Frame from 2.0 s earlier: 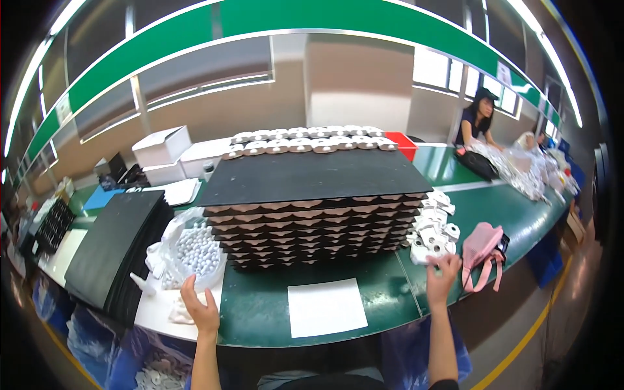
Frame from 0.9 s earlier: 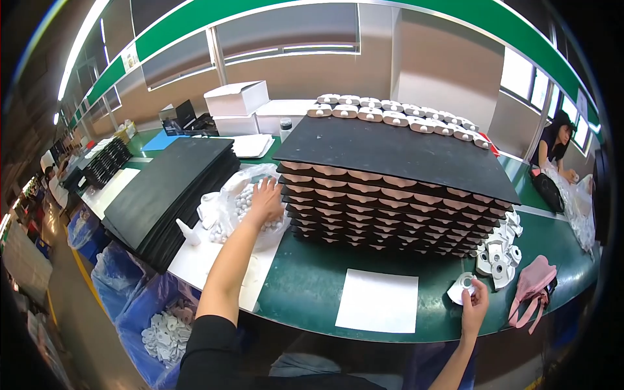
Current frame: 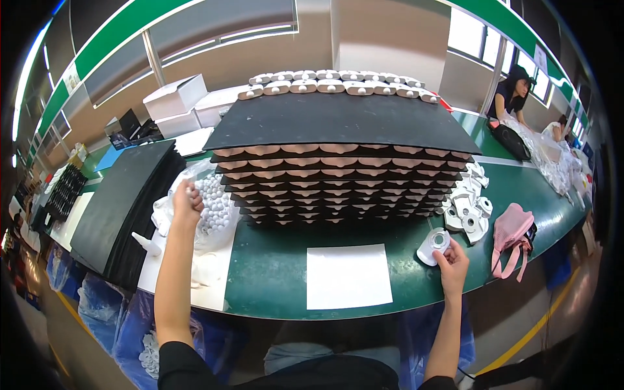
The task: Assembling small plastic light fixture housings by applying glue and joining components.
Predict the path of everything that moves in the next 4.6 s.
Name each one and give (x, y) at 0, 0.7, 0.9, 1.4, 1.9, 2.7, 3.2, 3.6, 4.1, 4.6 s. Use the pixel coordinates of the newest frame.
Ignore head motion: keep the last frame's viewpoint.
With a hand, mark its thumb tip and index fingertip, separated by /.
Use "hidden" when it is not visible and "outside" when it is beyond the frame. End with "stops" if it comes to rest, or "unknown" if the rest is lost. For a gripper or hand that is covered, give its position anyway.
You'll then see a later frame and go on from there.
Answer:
white plastic housing: (433, 247) (351, 252) (349, 253) (344, 260) (376, 237) (376, 238) (376, 239) (373, 242) (354, 239) (255, 103)
handful of small white balls: (192, 190) (318, 241) (312, 234) (317, 242) (328, 244) (328, 249) (330, 249) (329, 251) (325, 245) (318, 236)
left hand: (192, 182)/(198, 190) (323, 213)/(331, 224) (313, 213)/(323, 214) (327, 226)/(332, 217) (350, 248)/(348, 237) (355, 257)/(350, 247) (356, 256)/(349, 248) (359, 261)/(350, 250) (355, 266)/(343, 238) (320, 211)/(331, 222)
right hand: (437, 252)/(444, 238) (362, 256)/(361, 251) (361, 258)/(360, 252) (359, 261)/(357, 253) (381, 241)/(375, 234) unknown

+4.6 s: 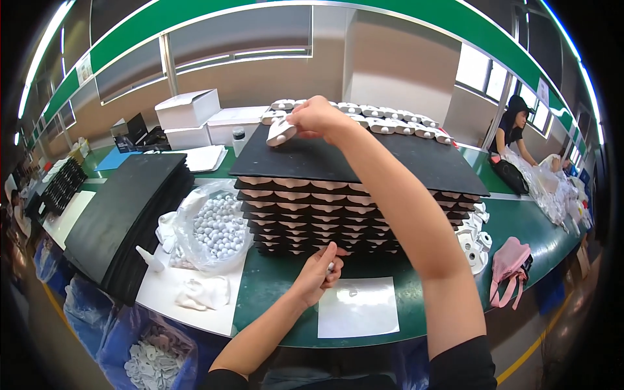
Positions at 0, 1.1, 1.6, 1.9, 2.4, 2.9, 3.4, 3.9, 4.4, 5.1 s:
white plastic housing: hidden (450, 267) (424, 307) (374, 284) (358, 286) (355, 292) (388, 273) (381, 274) (356, 194) (305, 133)
handful of small white balls: (331, 267) (329, 280) (344, 271) (334, 271) (333, 272) (332, 272) (339, 276) (341, 280) (333, 271) (333, 276)
left hand: (335, 244)/(344, 254) (339, 256)/(344, 262) (349, 267)/(354, 256) (342, 264)/(343, 257) (342, 257)/(345, 256) (340, 263)/(343, 255) (362, 285)/(359, 273) (368, 296)/(366, 277) (353, 275)/(356, 259) (343, 259)/(350, 249)
right hand: (288, 116)/(292, 117) (450, 276)/(455, 276) (427, 310)/(430, 296) (387, 287)/(382, 285) (369, 291)/(368, 285) (368, 294)/(367, 286) (391, 276)/(386, 269) (385, 280)/(378, 272) (376, 203)/(376, 181) (343, 114)/(343, 111)

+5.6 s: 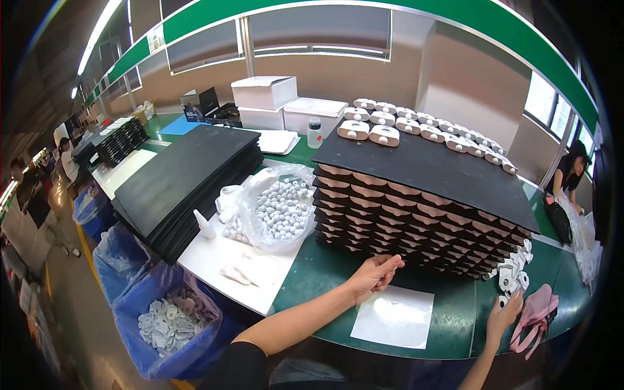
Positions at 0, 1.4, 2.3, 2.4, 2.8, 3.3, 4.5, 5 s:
white plastic housing: (503, 301) (403, 293) (435, 286) (438, 285) (433, 287) (431, 285) (411, 145) (411, 145)
handful of small white balls: (382, 278) (395, 261) (404, 273) (406, 278) (408, 286) (386, 288) (372, 280) (386, 268)
left hand: (397, 256)/(399, 267) (392, 262)/(394, 259) (400, 278)/(406, 269) (403, 283)/(409, 274) (407, 293)/(411, 283) (407, 300)/(410, 277) (387, 266)/(394, 256) (388, 254)/(393, 267)
right hand: (505, 298)/(518, 289) (410, 300)/(408, 295) (430, 291)/(427, 285) (433, 291)/(429, 284) (430, 292)/(426, 286) (427, 293)/(423, 287) (472, 141)/(468, 133) (488, 288)/(495, 273)

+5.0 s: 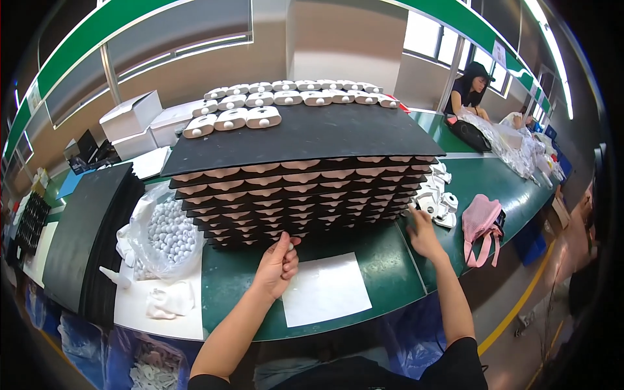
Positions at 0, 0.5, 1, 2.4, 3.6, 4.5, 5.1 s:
white plastic housing: (413, 207) (417, 242) (385, 239) (321, 267) (349, 248) (329, 255) (299, 117)
handful of small white balls: (290, 248) (298, 241) (302, 232) (298, 239) (320, 255) (290, 258) (273, 258)
left hand: (284, 234)/(297, 244) (297, 244)/(294, 240) (299, 230)/(304, 234) (297, 242)/(297, 235) (321, 262)/(323, 248) (326, 279)/(313, 246) (273, 242)/(275, 236)
right hand: (414, 223)/(414, 206) (411, 255)/(427, 250) (400, 236)/(400, 230) (334, 270)/(333, 266) (352, 251)/(346, 245) (341, 257)/(336, 249) (309, 103)/(313, 107)

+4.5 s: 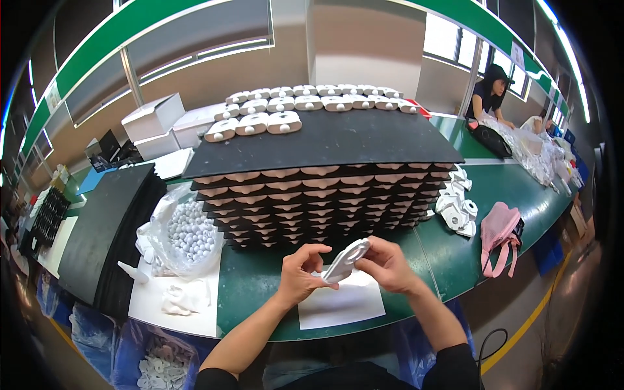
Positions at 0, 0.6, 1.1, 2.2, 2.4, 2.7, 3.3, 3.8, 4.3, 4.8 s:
white plastic housing: (344, 260) (318, 121) stops
white plastic housing: hidden hidden hidden (378, 262) (343, 267) (335, 272) (335, 275) (365, 252) (362, 257) (356, 259)
handful of small white balls: (307, 260) (290, 261) hidden (317, 244) (318, 245) (318, 245) (321, 248) (334, 259) (337, 262) (333, 270)
left hand: (341, 283)/(329, 250) (290, 244)/(293, 239) (302, 244)/(303, 239) (313, 246)/(317, 242) (316, 250)/(318, 241) (316, 250)/(317, 241) (319, 253)/(321, 241) (334, 262)/(336, 254) (335, 267)/(338, 260) (340, 277)/(330, 268)
right hand: (356, 262)/(352, 254) (329, 108)/(333, 112) (475, 181)/(476, 177) (389, 267)/(387, 263) (354, 273)/(351, 267) (347, 275)/(345, 270) (348, 275)/(345, 269) (368, 257)/(360, 251) (366, 258)/(361, 254) (358, 264)/(352, 257)

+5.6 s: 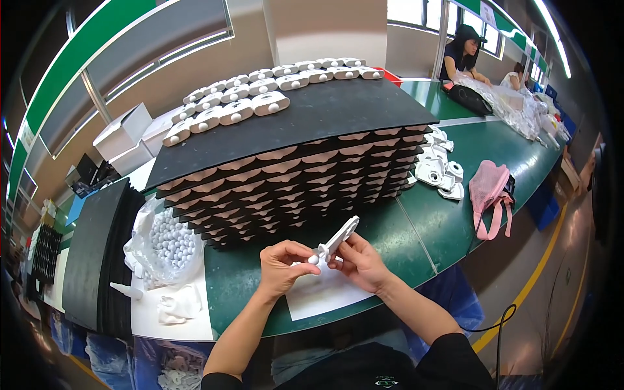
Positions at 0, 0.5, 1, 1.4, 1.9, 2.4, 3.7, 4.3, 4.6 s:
white plastic housing: (337, 239) (337, 242) (335, 244) (332, 248) (305, 237) (275, 262) (328, 120) (308, 99) (303, 98)
white wiping cloth: (179, 304) (179, 304) (179, 304) (179, 304) (179, 304) (245, 294) (160, 310) (169, 306) (169, 306)
left hand: (319, 269)/(310, 256) (316, 266)/(309, 256) (316, 271)/(307, 260) (326, 281)/(304, 273) (207, 291)/(189, 285) (230, 294)/(235, 295) (141, 310)/(144, 310) (161, 286)/(153, 279) (144, 284)/(136, 273)
right hand: (343, 243)/(334, 239) (341, 245)/(334, 239) (339, 246)/(333, 242) (336, 252)/(329, 246) (313, 242)/(303, 237) (285, 266)/(275, 264) (353, 132)/(350, 118) (324, 84)/(328, 86) (409, 77)/(408, 68)

